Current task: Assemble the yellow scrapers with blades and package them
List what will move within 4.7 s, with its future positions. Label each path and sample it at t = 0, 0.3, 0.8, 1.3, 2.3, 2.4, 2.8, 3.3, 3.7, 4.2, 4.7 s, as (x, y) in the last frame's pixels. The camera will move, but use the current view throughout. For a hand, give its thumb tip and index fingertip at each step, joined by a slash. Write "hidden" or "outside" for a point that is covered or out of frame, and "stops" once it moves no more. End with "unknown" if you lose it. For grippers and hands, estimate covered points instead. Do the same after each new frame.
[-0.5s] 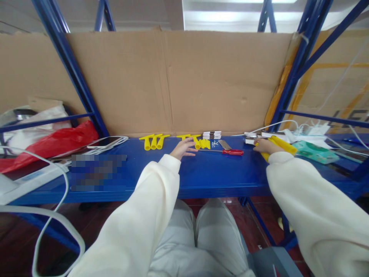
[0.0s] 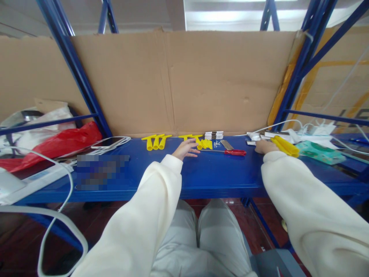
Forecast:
yellow scraper with card sleeve: (259, 145) (259, 145) (264, 146) (266, 145) (275, 149) stops
yellow T-shaped scraper handle: (186, 138) (186, 138) (186, 138) (186, 138) (186, 138) (186, 138) (184, 142) (177, 139) (190, 135) (204, 137) (203, 144)
left hand: (198, 144)/(197, 138) (199, 144)/(197, 138) (199, 144)/(197, 138) (200, 145)/(197, 139) (188, 152)/(190, 146) (188, 153)/(190, 146) (190, 151)/(189, 148) (177, 138)/(175, 137) (180, 130)/(179, 130) (193, 134)/(187, 135) (190, 149)/(194, 143)
right hand: (256, 148)/(254, 144) (257, 147)/(256, 145) (263, 147)/(261, 145) (265, 146)/(261, 145) (225, 140)/(221, 138) (226, 143)/(222, 141) (227, 144)/(222, 143) (225, 144)/(221, 144) (221, 141)/(218, 143) (220, 138)/(218, 135) (216, 142)/(215, 134)

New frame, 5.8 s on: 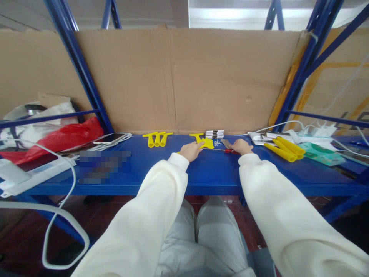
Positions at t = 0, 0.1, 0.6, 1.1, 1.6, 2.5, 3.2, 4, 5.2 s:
yellow T-shaped scraper handle: (199, 147) (199, 148) (199, 148) (199, 148) (198, 149) (198, 148) (195, 150) (198, 150) (192, 150)
metal scraper blade: (227, 144) (227, 144) (229, 143) (229, 142) (208, 141) (209, 141) (208, 143) (214, 148) (205, 145)
left hand: (201, 149)/(204, 143) (201, 149)/(204, 144) (202, 150)/(205, 144) (202, 150)/(205, 145) (201, 149)/(203, 143) (200, 148)/(205, 143) (196, 151)/(206, 144) (200, 153)/(213, 147) (196, 149)/(203, 144)
right hand: (227, 145)/(232, 147) (227, 146)/(233, 146) (228, 148)/(233, 146) (230, 145)/(233, 145) (212, 144)/(215, 145) (207, 147)/(211, 147) (204, 149)/(210, 149) (209, 141)/(213, 143) (211, 145)/(212, 147)

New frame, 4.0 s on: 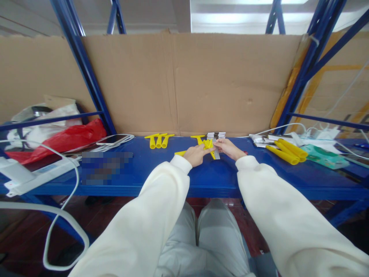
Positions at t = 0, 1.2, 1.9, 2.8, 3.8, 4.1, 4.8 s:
metal scraper blade: (216, 150) (207, 147) (206, 147) (207, 147) stops
yellow blade clamp plate: hidden (211, 144) (212, 144) (213, 145) (222, 136) (221, 143) (211, 145)
left hand: (201, 154)/(214, 149) (197, 151)/(204, 146) (197, 151)/(205, 146) stops
right hand: (210, 143)/(215, 145) (212, 147)/(214, 149) (216, 148)/(216, 145) (217, 148)/(217, 146) (225, 130)/(223, 132) (220, 138)/(218, 139) (210, 144)/(212, 144)

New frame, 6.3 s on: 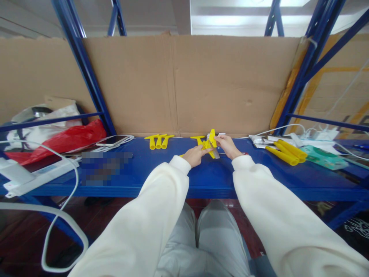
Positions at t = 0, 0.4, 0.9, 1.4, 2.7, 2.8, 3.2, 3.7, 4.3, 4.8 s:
yellow blade clamp plate: (212, 138) (216, 136) (212, 142) (207, 146) (206, 147) (206, 147) (206, 148) (206, 148) (208, 148) (210, 148)
right hand: (211, 136)/(214, 139) (216, 136)/(217, 137) (211, 141)/(214, 139) (208, 145)/(206, 146) (207, 145)/(200, 143) (206, 145)/(200, 144) (206, 145)/(200, 143) (206, 145)/(200, 143) (206, 146)/(203, 142) (210, 144)/(208, 145)

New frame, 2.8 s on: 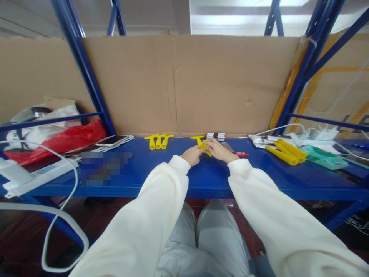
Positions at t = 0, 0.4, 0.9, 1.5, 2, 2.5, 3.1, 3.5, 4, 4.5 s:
right hand: (206, 145)/(200, 143) (206, 145)/(199, 143) (206, 145)/(200, 143) (206, 146)/(203, 142) (210, 144)/(208, 145) (208, 144)/(211, 145) (206, 147)/(209, 147) (206, 147)/(209, 147) (206, 144)/(211, 146) (224, 146)/(218, 145)

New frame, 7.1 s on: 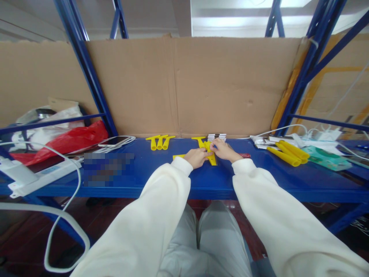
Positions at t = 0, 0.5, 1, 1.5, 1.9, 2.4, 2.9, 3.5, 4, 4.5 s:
metal scraper blade: hidden hidden hidden hidden (215, 155) (212, 147) hidden hidden hidden hidden
yellow blade clamp plate: (212, 155) (211, 155) (211, 155) (211, 155) (211, 154) (209, 150) (209, 148) (207, 143) stops
left hand: (206, 158)/(211, 155) (206, 158)/(211, 155) (206, 158)/(211, 154) (206, 158)/(211, 155) (206, 158)/(210, 154) (204, 154)/(208, 146) (203, 151)/(206, 142) (199, 148)/(205, 139) stops
right hand: (212, 147)/(209, 149) (212, 147)/(209, 149) (212, 148)/(209, 149) (211, 148)/(210, 149) (213, 144)/(212, 143) (207, 151)/(209, 150) (209, 145)/(209, 146) (225, 147)/(222, 146) stops

